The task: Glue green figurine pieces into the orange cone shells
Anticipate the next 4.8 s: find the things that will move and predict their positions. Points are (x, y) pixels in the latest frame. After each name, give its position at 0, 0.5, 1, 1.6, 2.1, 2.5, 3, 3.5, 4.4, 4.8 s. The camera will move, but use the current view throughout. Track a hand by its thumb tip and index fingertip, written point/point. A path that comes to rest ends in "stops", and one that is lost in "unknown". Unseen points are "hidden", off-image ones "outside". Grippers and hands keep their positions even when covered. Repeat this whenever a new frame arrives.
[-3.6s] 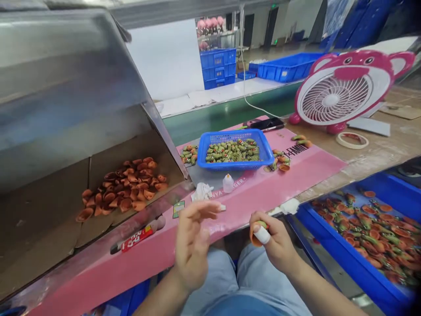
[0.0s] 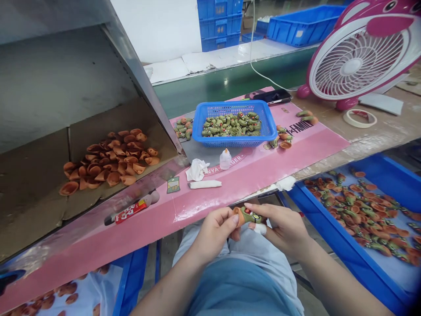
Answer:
green figurine with orange cone shell: (245, 216) (245, 218) (244, 213) (237, 208) (206, 201) (212, 197) (225, 197) (232, 202) stops
translucent glue squeeze bottle: (226, 159) (226, 159) (226, 159) (226, 159) (222, 160) (257, 187) (267, 202) (284, 229) (278, 227) (277, 226)
left hand: (240, 216)/(238, 229) (239, 214)/(240, 228) (237, 212)/(239, 220) (237, 214)/(233, 214) (203, 200)/(208, 203) (209, 199)/(211, 198) (222, 201)/(222, 200) (228, 207)/(226, 202) stops
right hand: (250, 225)/(245, 207) (252, 225)/(244, 207) (250, 222)/(243, 204) (244, 218)/(236, 205) (220, 167)/(222, 158) (260, 194)/(265, 180) unknown

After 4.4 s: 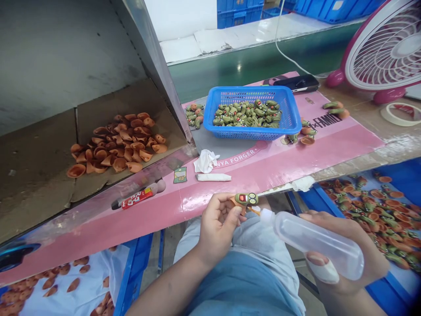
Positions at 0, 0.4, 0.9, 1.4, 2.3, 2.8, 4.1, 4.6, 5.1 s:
green figurine with orange cone shell: (244, 201) (244, 201) (243, 200) (243, 199) (238, 194) (218, 180) (252, 206) (252, 211) (254, 218)
translucent glue squeeze bottle: (312, 241) (311, 241) (310, 242) (308, 240) (296, 236) hidden (275, 152) stops
left hand: (239, 206)/(237, 201) (238, 206)/(236, 201) (240, 206)/(237, 201) (239, 204)/(237, 200) (233, 197)/(233, 195) (214, 182)/(216, 184) (238, 201)/(244, 218) (239, 204)/(244, 223) (241, 210)/(245, 230)
right hand: (301, 246)/(316, 220) (298, 246)/(316, 219) (297, 246)/(315, 222) (298, 246)/(313, 221) (286, 249)/(304, 219) unknown

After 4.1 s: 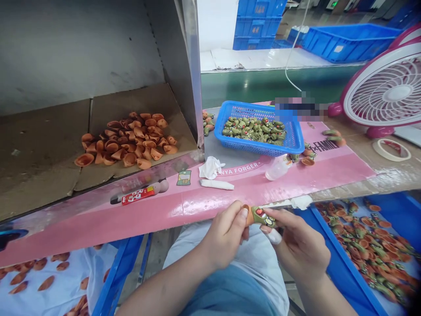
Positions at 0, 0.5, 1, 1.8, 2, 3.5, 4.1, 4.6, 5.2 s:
green figurine with orange cone shell: (258, 216) (258, 220) (261, 227) (260, 229) (260, 229) (265, 239) (260, 240) (254, 222) (265, 227)
left hand: (246, 209)/(248, 227) (246, 212)/(249, 232) (249, 218)/(251, 238) (247, 214)/(250, 235) (247, 214)/(250, 235) (254, 220)/(253, 241) (249, 220)/(248, 242) (254, 206)/(246, 227) (254, 209)/(251, 231)
right hand: (264, 228)/(266, 212) (262, 231)/(265, 216) (266, 241)/(266, 222) (263, 242)/(261, 224) (264, 243)/(262, 225) (264, 248)/(273, 252) (261, 246)/(264, 250) (248, 237)/(259, 224) (267, 235)/(269, 238)

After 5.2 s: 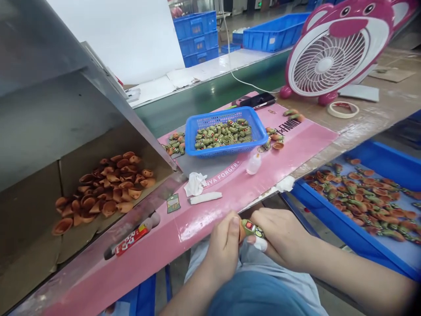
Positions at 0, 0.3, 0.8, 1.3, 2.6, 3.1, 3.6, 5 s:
green figurine with orange cone shell: (249, 229) (251, 228) (250, 228) (246, 237) hidden hidden hidden (297, 134)
right hand: (251, 237)/(258, 237) (253, 234)/(259, 236) (252, 237)/(257, 236) (250, 250)/(256, 241) (261, 145)/(265, 128) unknown

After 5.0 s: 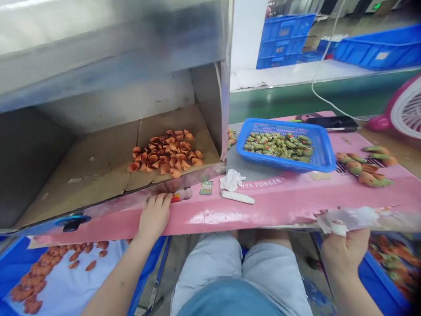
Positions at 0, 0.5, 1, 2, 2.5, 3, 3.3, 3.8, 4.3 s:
red lighter: (172, 198) (249, 240) (331, 282) (328, 284) (326, 281) (326, 282) (326, 283) (311, 259) (310, 258)
left hand: (167, 206)/(172, 196) (254, 244)/(258, 236) (333, 286)/(320, 285) (333, 292)/(320, 287) (331, 291)/(319, 286) (330, 291)/(318, 285) (332, 289)/(319, 287) (319, 268)/(313, 264) (317, 266)/(314, 266)

